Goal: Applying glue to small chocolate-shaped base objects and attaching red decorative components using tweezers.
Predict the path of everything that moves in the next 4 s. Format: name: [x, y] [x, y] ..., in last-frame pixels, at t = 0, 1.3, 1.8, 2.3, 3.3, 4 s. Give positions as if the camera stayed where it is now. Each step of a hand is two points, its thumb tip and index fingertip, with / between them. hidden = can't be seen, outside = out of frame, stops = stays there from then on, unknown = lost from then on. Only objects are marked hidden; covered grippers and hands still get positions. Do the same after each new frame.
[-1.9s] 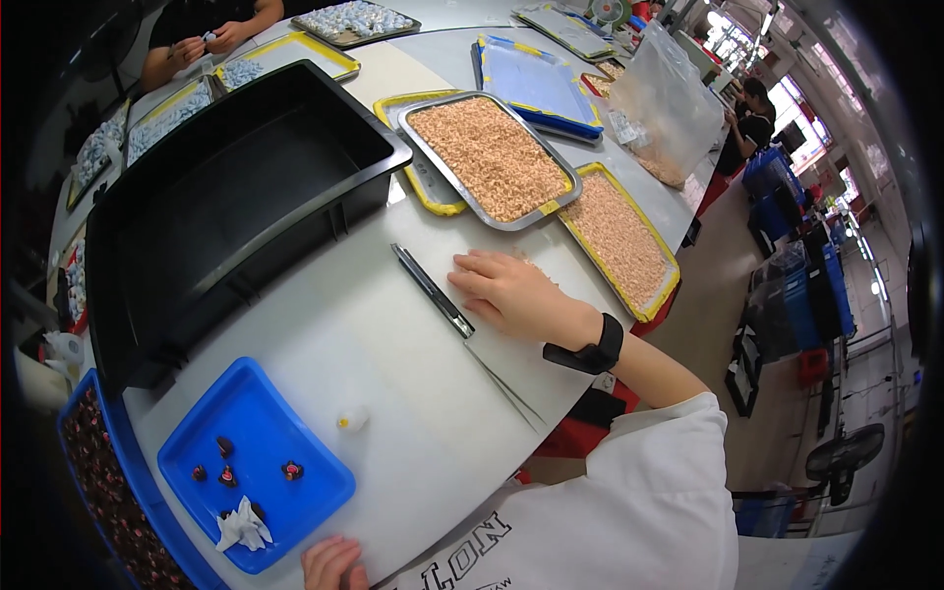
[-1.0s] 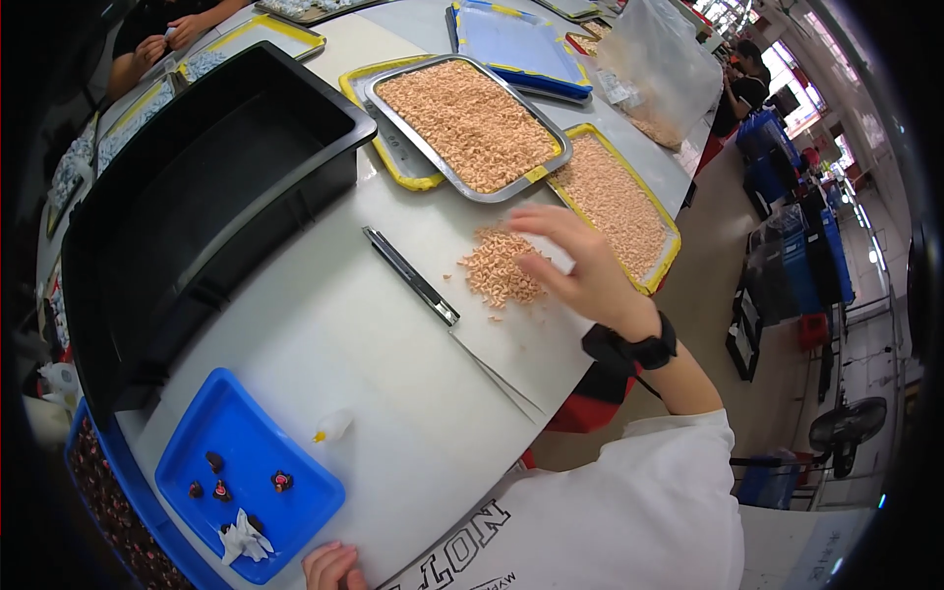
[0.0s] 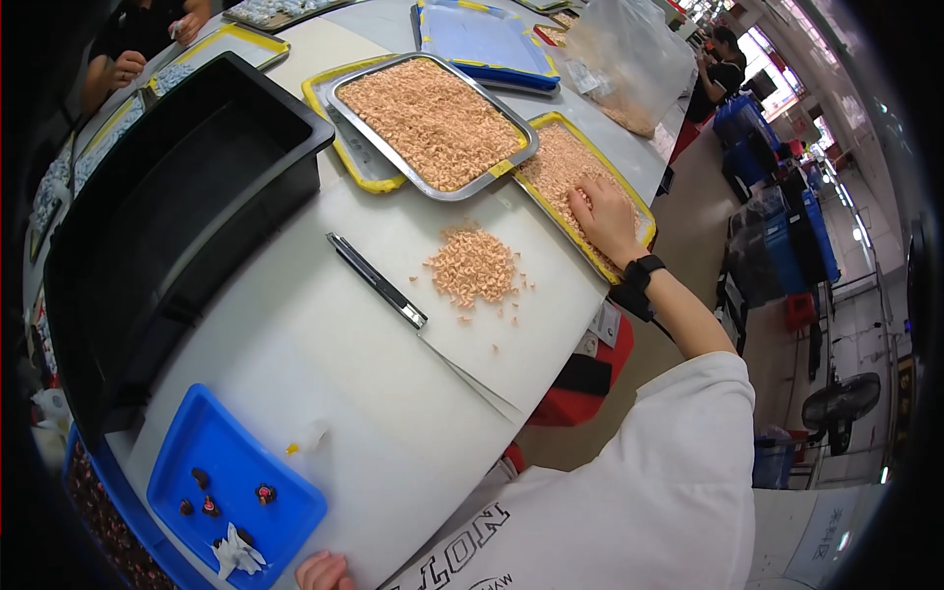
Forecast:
yellow-rimmed tray of small beige pieces: [581, 192] [585, 199] [619, 257] [614, 349] [512, 319] [503, 315]
handful of small beige pieces: [590, 198] [624, 203] [667, 255] [694, 346] [332, 338] [338, 371]
left hand: [345, 575]/[343, 562] [598, 247]/[568, 240] [617, 300]/[597, 292] [599, 409]/[576, 398] [545, 400]/[517, 367] [554, 403]/[528, 384]
right hand: [574, 194]/[578, 191] [626, 169]/[616, 186] [676, 218]/[663, 235] [709, 302]/[687, 327] [326, 323]/[348, 338] [328, 354]/[345, 336]

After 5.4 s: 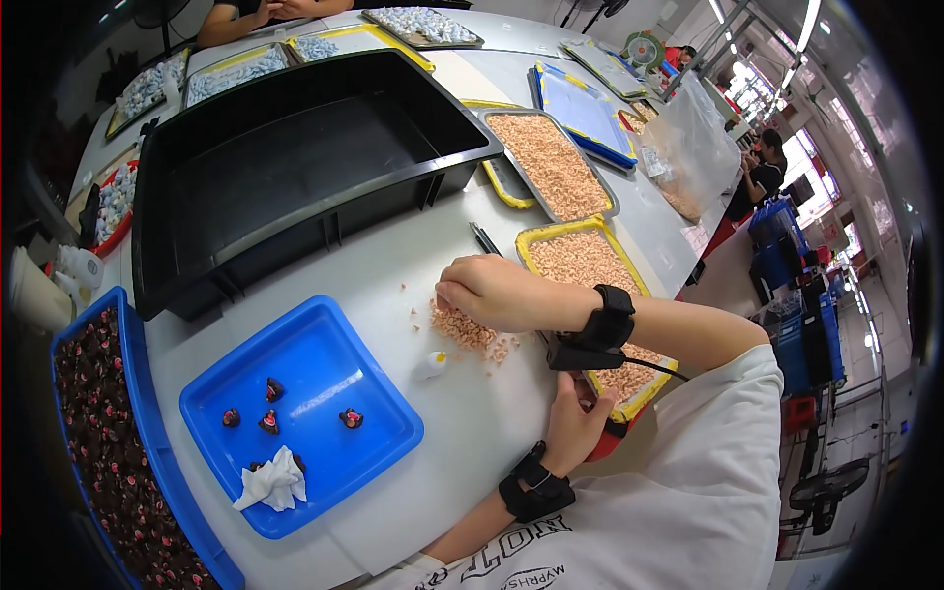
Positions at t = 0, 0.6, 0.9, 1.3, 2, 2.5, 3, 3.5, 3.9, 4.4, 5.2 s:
left hand: [613, 387]/[591, 363] [612, 389]/[591, 363] [614, 391]/[593, 364] [616, 397]/[596, 371] [621, 393]/[597, 370] [623, 408]/[618, 386] [617, 409]/[613, 387] [624, 414]/[613, 391] [621, 398]/[600, 375] stops
right hand: [445, 287]/[448, 292] [460, 299]/[430, 269] [460, 305]/[432, 284] [550, 338]/[555, 336] [550, 327]/[552, 327] [568, 369]/[574, 369] [562, 359]/[563, 361] [556, 349]/[559, 352] [538, 313]/[547, 314] [531, 307]/[534, 305] [508, 270]/[499, 268]

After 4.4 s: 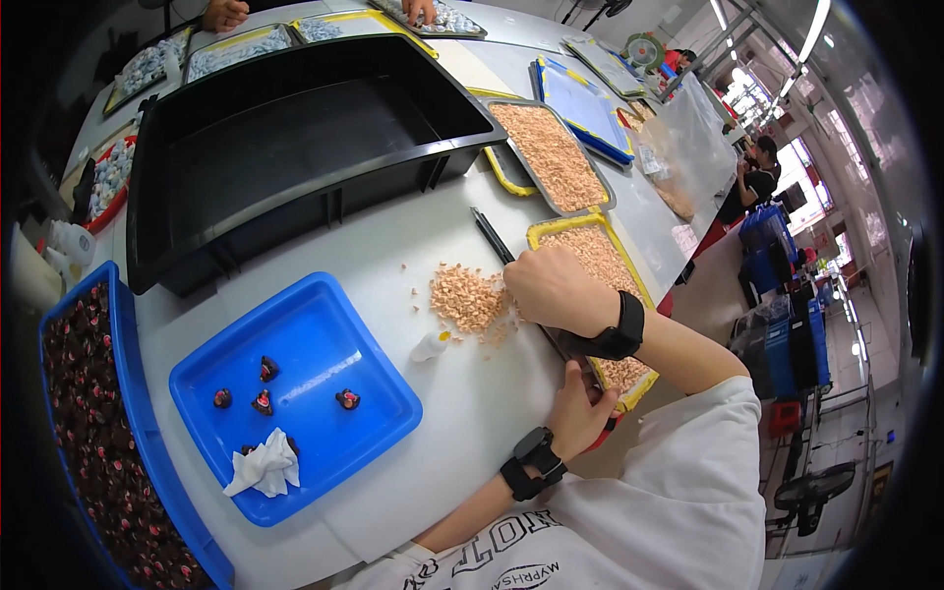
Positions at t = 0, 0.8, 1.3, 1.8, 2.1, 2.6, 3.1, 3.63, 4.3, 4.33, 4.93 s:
right hand: [529, 293]/[532, 291] [509, 254]/[500, 252] [499, 238]/[490, 244] [553, 306]/[559, 309] [553, 339]/[559, 339] [549, 338]/[552, 337] [559, 296]/[560, 273] [577, 288]/[575, 250] [573, 284]/[578, 278] [574, 285]/[578, 279] [486, 247]/[492, 256]

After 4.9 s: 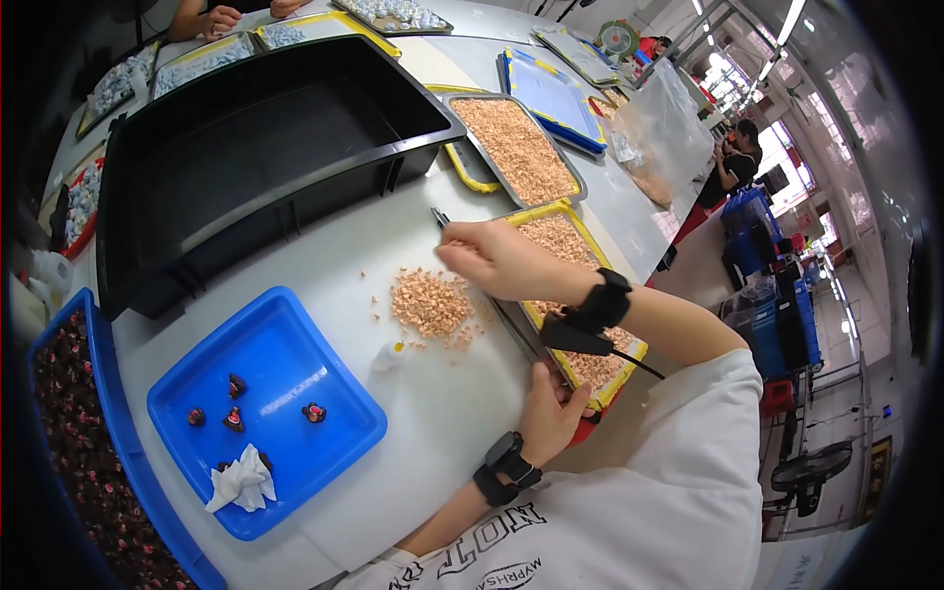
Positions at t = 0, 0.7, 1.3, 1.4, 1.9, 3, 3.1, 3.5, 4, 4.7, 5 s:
yellow-rimmed tray of small beige pieces: [571, 298] [564, 296] [563, 296] [564, 295] [566, 293] [615, 314] [611, 312] [629, 308] [626, 284] [614, 258] [608, 253]
left hand: [585, 384]/[563, 357] [589, 384]/[569, 362] [587, 384]/[569, 360] [587, 384]/[568, 360] [582, 383]/[562, 367] [593, 397]/[581, 369] [596, 395]/[584, 368] [633, 376]/[618, 352] [652, 412]/[638, 375] [650, 401]/[646, 376] [651, 408]/[651, 384]
right hand: [444, 251]/[452, 259] [399, 285]/[411, 280] [410, 294]/[425, 292] [408, 295]/[422, 289] [420, 306]/[414, 288] [706, 296]/[699, 274] [698, 325]/[688, 308] [665, 364]/[649, 352] [666, 325]/[657, 318] [660, 305]/[651, 297] [659, 296]/[649, 289]

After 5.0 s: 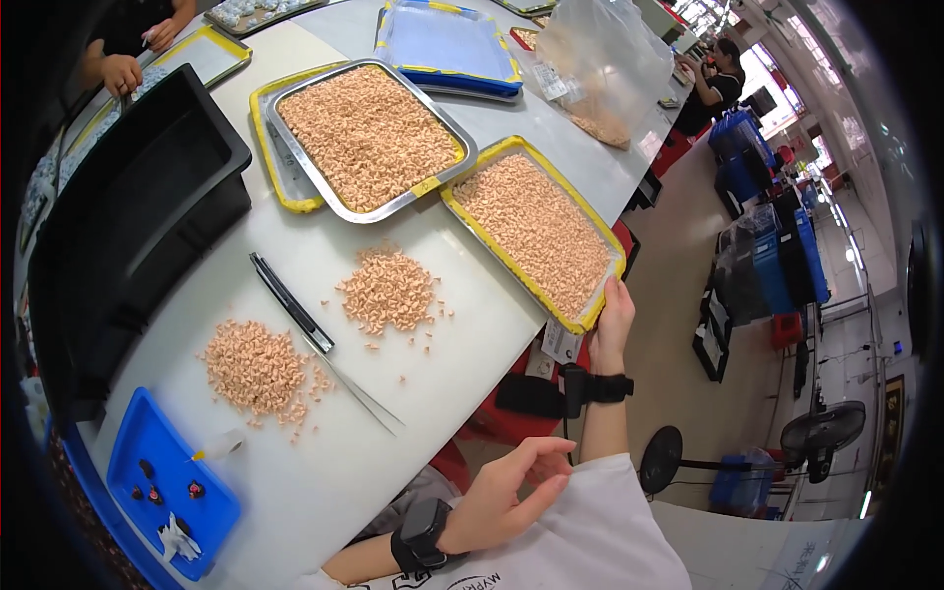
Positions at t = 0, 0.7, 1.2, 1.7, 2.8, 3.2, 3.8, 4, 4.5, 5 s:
left hand: [561, 479]/[568, 442] [539, 500]/[541, 471] [538, 503]/[540, 472] [532, 491]/[535, 461] [531, 490]/[538, 456] [520, 480]/[533, 446] [518, 478]/[524, 434] [520, 480]/[526, 436] [521, 477]/[531, 437] [508, 499]/[519, 453]
right hand: [616, 277]/[604, 267] [530, 245]/[538, 202] [589, 138]/[598, 99] [530, 93]/[534, 89] [502, 269]/[498, 207] [523, 298]/[522, 230] [546, 251]/[558, 198] [524, 207]/[531, 157] [501, 203]/[510, 159] [375, 169]/[385, 118]

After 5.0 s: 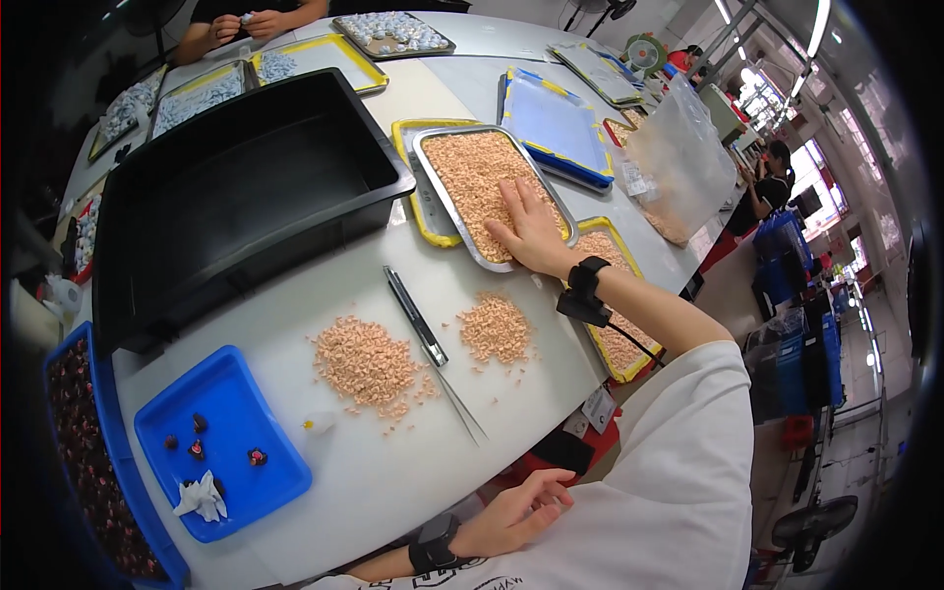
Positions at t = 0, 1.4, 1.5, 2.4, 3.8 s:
left hand: [558, 509]/[569, 476] [526, 538]/[542, 517] [523, 540]/[539, 520] [501, 561]/[518, 541] [499, 558]/[515, 539]
right hand: [490, 225]/[503, 184] [471, 288]/[478, 290] [470, 290]/[478, 291] [468, 313]/[475, 307] [462, 315]/[482, 306]

